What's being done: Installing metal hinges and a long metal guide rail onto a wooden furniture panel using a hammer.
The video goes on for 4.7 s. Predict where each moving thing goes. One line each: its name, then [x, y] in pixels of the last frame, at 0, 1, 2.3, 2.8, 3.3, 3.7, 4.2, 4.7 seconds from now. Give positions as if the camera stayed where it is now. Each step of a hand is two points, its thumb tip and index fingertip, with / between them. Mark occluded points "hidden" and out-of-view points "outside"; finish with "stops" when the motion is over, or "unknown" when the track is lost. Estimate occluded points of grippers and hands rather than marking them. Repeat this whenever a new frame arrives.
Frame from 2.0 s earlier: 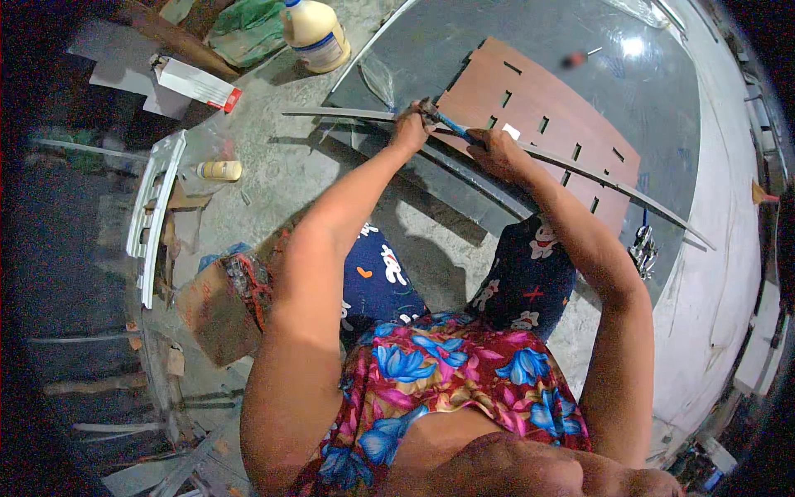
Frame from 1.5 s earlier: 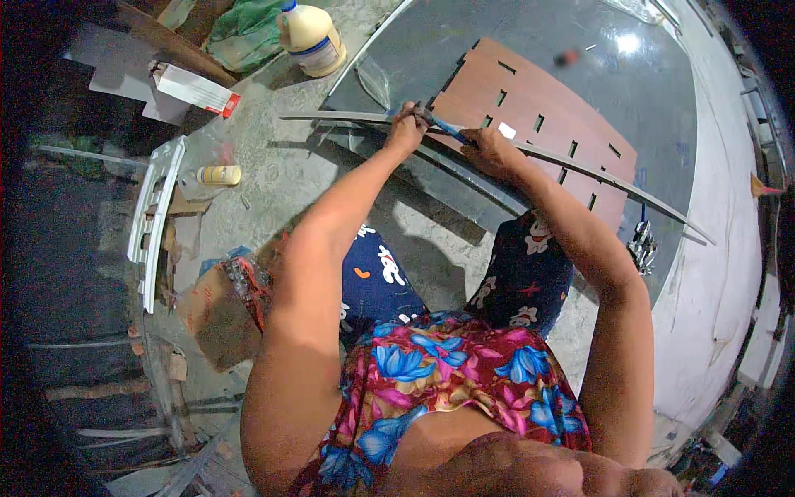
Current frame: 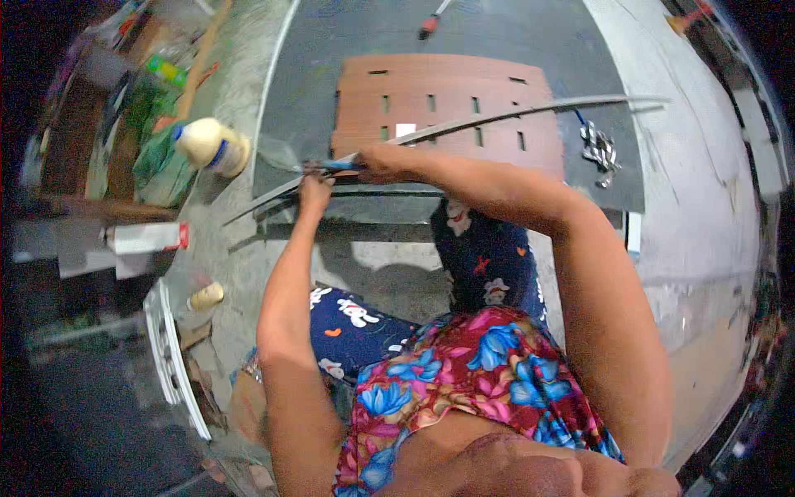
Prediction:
blue-handled claw hammer: [358, 165] [402, 108] [406, 99] [403, 99] [412, 95] [445, 77] [556, 126] [580, 142]
long metal guide rail: [400, 140] [454, 129] [443, 104] [394, 82] [393, 82] [384, 82] [380, 86] [395, 80]
left hand: [319, 181]/[312, 179] [331, 176]/[326, 161] [330, 159]/[310, 157] [301, 163]/[283, 167] [293, 168]/[279, 168] [291, 167]/[277, 163] [300, 172]/[286, 157] [303, 178]/[293, 167]
right hand: [349, 178]/[347, 170] [384, 120]/[378, 113] [387, 114]/[379, 102] [383, 107]/[376, 99] [392, 105]/[389, 101] [420, 88]/[419, 89] [537, 135]/[546, 126] [562, 153]/[572, 142]

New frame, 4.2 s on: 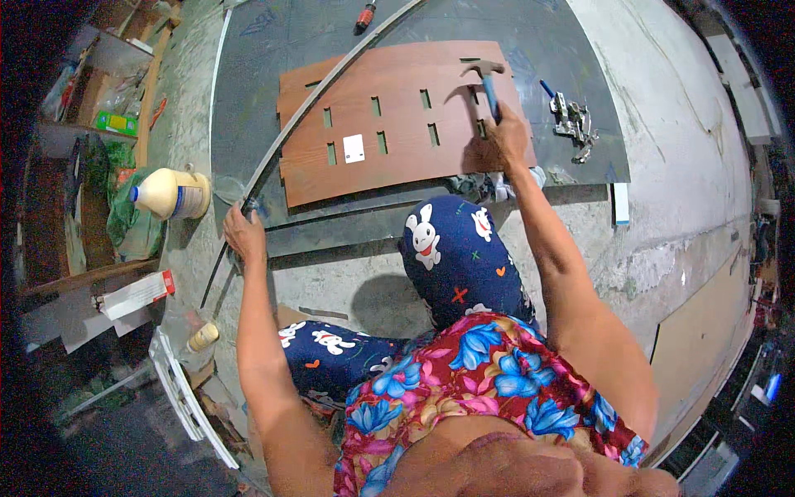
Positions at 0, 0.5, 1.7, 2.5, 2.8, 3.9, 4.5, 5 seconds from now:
blue-handled claw hammer: [496, 112] [541, 115] [515, 111] stops
long metal guide rail: [298, 116] [307, 107] [275, 142] stops
silver cabinet hinge: hidden hidden [557, 99] [508, 119] [482, 130] [450, 145] [448, 145] [437, 135]
left hand: [252, 214]/[235, 204] [257, 219]/[245, 211] [254, 215]/[248, 206] [271, 193]/[267, 185] [359, 162]/[356, 157] [422, 143]/[420, 141] [410, 140]/[406, 139] [391, 164]/[386, 160]
right hand: [485, 117]/[493, 105] [517, 128]/[526, 113] [568, 106]/[561, 101] [518, 118]/[502, 120] [490, 131]/[483, 136] [452, 153]/[464, 148] [452, 153]/[462, 145] [450, 133]/[446, 126]

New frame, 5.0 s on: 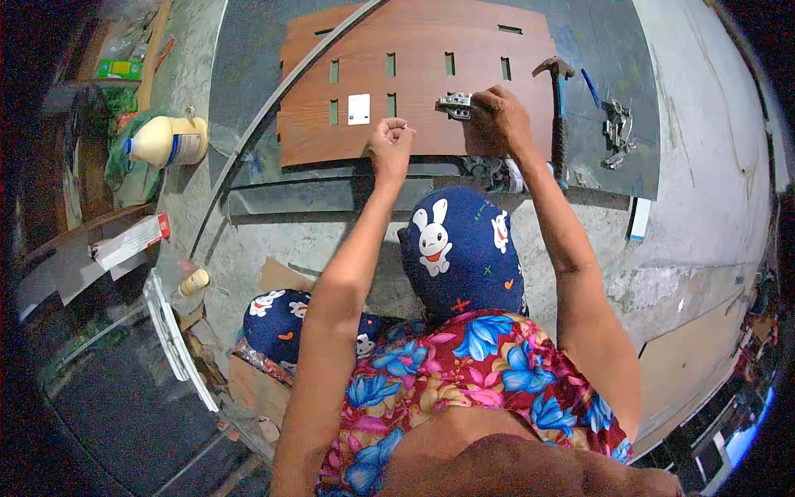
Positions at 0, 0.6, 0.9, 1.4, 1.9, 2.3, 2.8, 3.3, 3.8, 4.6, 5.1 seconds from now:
silver cabinet hinge: [465, 106] [460, 105] [459, 104] [516, 101] [515, 108] [513, 109] [516, 112] [516, 112] [520, 109] [512, 105] [515, 114]
left hand: [408, 130]/[403, 124] [408, 141]/[405, 135] [410, 141]/[406, 134] [402, 142]/[398, 136] [403, 144]/[398, 137] [409, 141]/[405, 134] [399, 134]/[394, 127] [441, 107]/[435, 99] [488, 98]/[489, 92] [506, 116]/[501, 97] [497, 120]/[495, 104]
right hand: [481, 107]/[477, 99] [471, 105]/[468, 95] [472, 106]/[467, 95] [535, 106]/[529, 96] [530, 114]/[528, 104] [527, 113]/[524, 102] [564, 118]/[570, 104] [554, 134]/[570, 117] [537, 115]/[539, 103] [515, 112]/[510, 113] [530, 106]/[528, 104]

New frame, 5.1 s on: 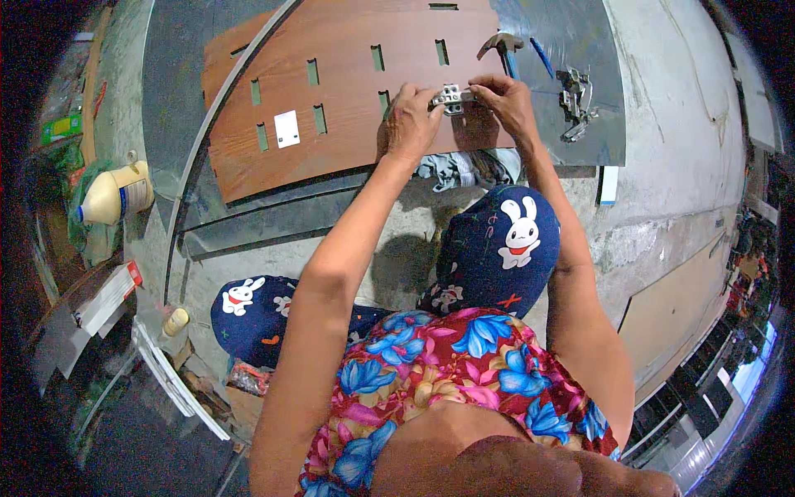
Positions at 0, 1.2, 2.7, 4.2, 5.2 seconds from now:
silver cabinet hinge: hidden hidden hidden [581, 92] [320, 70]
left hand: [439, 109]/[435, 92] [436, 110]/[438, 94] [434, 109]/[434, 87] [431, 114]/[424, 87] [284, 84]/[290, 80]
right hand: [475, 87]/[473, 85] [459, 83]/[460, 83] [552, 136]/[553, 136] [585, 98]/[588, 100] [376, 48]/[354, 36]

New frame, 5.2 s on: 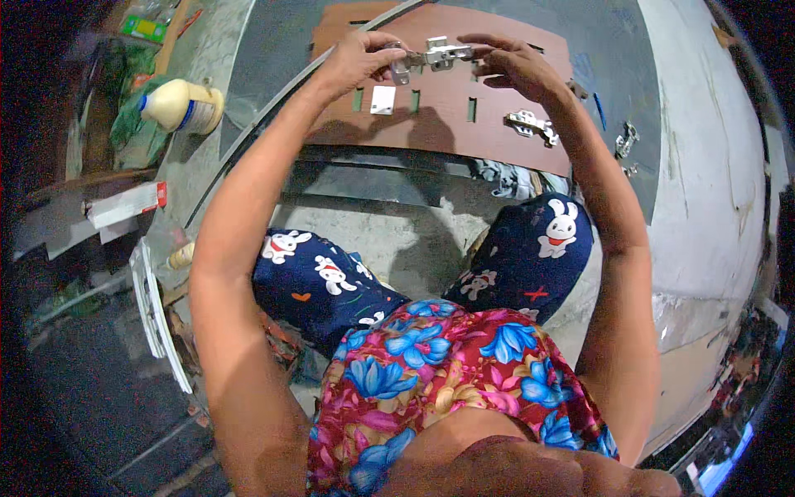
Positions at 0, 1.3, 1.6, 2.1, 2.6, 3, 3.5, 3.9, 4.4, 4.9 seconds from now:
silver cabinet hinge: [432, 56] [410, 94] [413, 86] [420, 79] [463, 70] [461, 73] [468, 61] [467, 63] [469, 62] [461, 63]
left hand: [403, 54]/[405, 55] [388, 84]/[387, 79] [390, 80]/[389, 74] [397, 72]/[396, 64] [395, 72]/[392, 63] [385, 79]/[382, 70] [370, 83]/[367, 76] [364, 85]/[362, 79] stops
right hand: [482, 54]/[464, 41] [438, 95]/[436, 89] [444, 87]/[441, 83] [445, 86]/[446, 81] [485, 79]/[487, 76] [482, 78]/[483, 74] [486, 60]/[491, 63] [489, 65]/[490, 66] [490, 64]/[492, 64] [482, 66]/[474, 56]

